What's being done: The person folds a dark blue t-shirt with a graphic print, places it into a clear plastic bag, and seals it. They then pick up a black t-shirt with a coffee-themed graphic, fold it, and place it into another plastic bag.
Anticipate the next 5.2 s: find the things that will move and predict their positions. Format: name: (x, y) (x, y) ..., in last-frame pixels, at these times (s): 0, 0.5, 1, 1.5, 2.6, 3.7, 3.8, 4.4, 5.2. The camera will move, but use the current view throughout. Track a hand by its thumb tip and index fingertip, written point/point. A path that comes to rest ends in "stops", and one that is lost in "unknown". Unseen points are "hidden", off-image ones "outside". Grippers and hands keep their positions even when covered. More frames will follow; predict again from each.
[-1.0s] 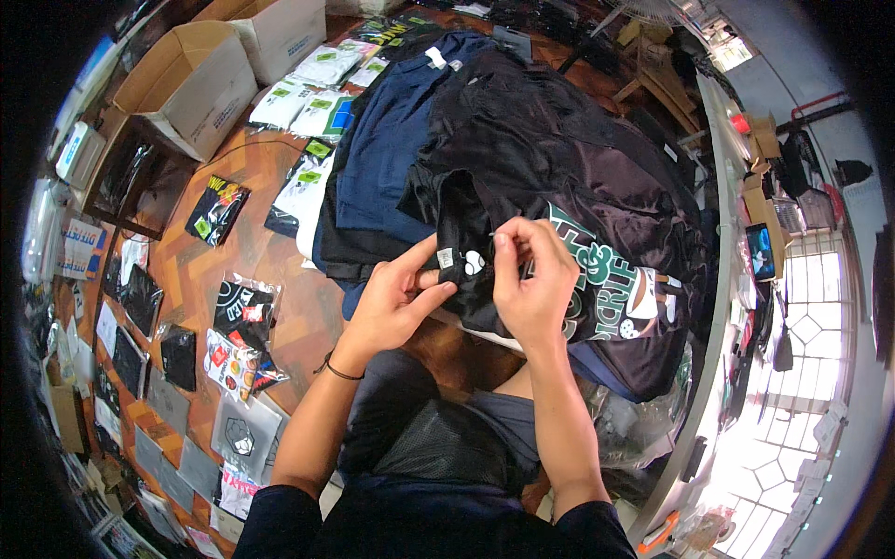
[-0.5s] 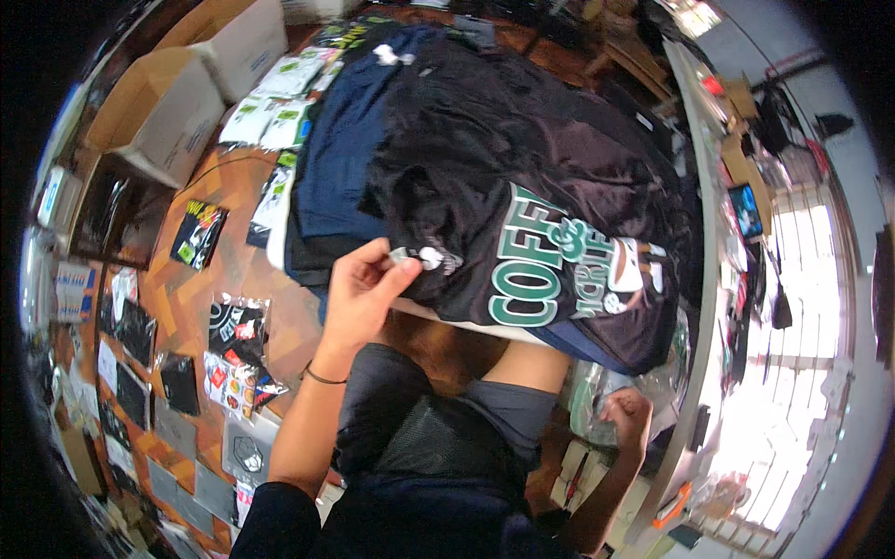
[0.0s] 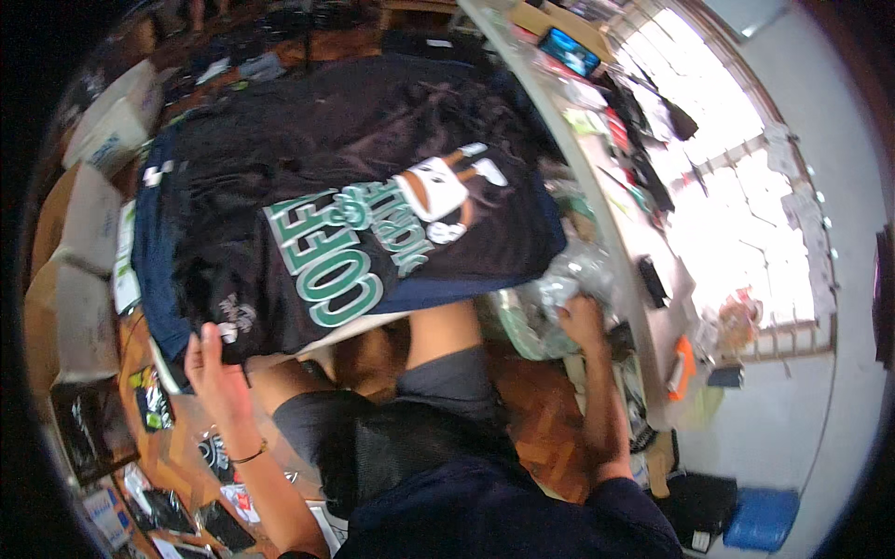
small white size sticker: (231, 331) (226, 335) (246, 340) hidden hidden (398, 366) (400, 365) (401, 349) (479, 349)
left hand: (202, 331)/(207, 324) (252, 339)/(233, 314) (268, 348)/(260, 321) (272, 353)/(253, 309) (239, 374)/(198, 337) (372, 346)/(388, 371) (374, 345)/(389, 372) (392, 347)/(398, 354) (403, 369)/(408, 361)
right hand: (565, 317)/(557, 295) (508, 307)/(497, 278) (273, 357)/(258, 340) (264, 350)/(255, 340) (306, 259)/(305, 249) (430, 375)/(416, 375) (432, 374)/(417, 373) (451, 356)/(443, 345) (481, 350)/(487, 350)

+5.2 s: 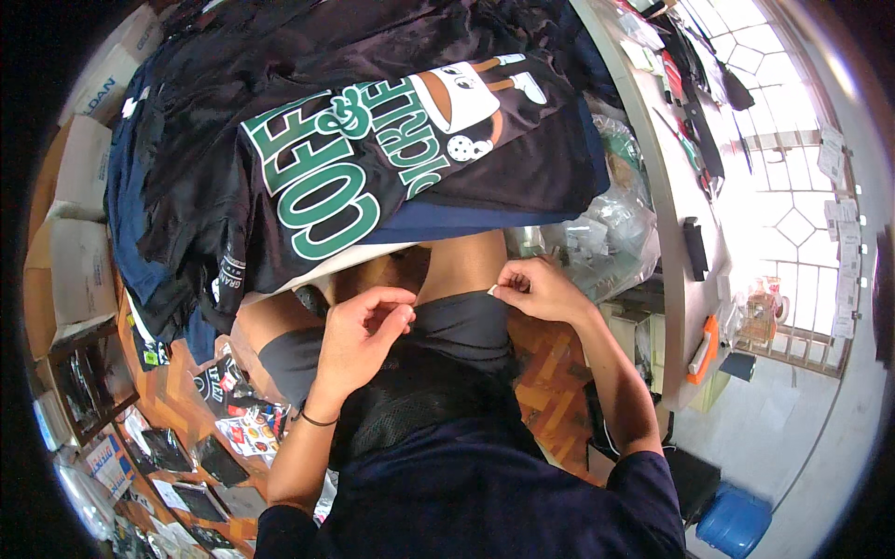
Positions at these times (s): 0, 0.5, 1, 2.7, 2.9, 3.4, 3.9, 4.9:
black t-shirt with coffee graphic: (347, 112) (347, 112) (347, 112) (337, 169) (348, 165) (365, 182) (364, 108) (265, 4)
small white size sticker: (494, 289) (489, 288) (490, 268) stops
left hand: (404, 309)/(410, 300) (368, 319)/(372, 307) (225, 337)/(231, 324) (192, 322)/(193, 313) (184, 312)/(203, 310) (145, 326)/(140, 314) (91, 203)/(113, 184) unknown
right hand: (496, 291)/(503, 291) (490, 293)/(504, 287) (549, 181)/(548, 165) (583, 200)/(580, 197) (585, 205)/(600, 204) (551, 132)/(554, 109) (567, 21)/(536, 31) (725, 23)/(708, 7)

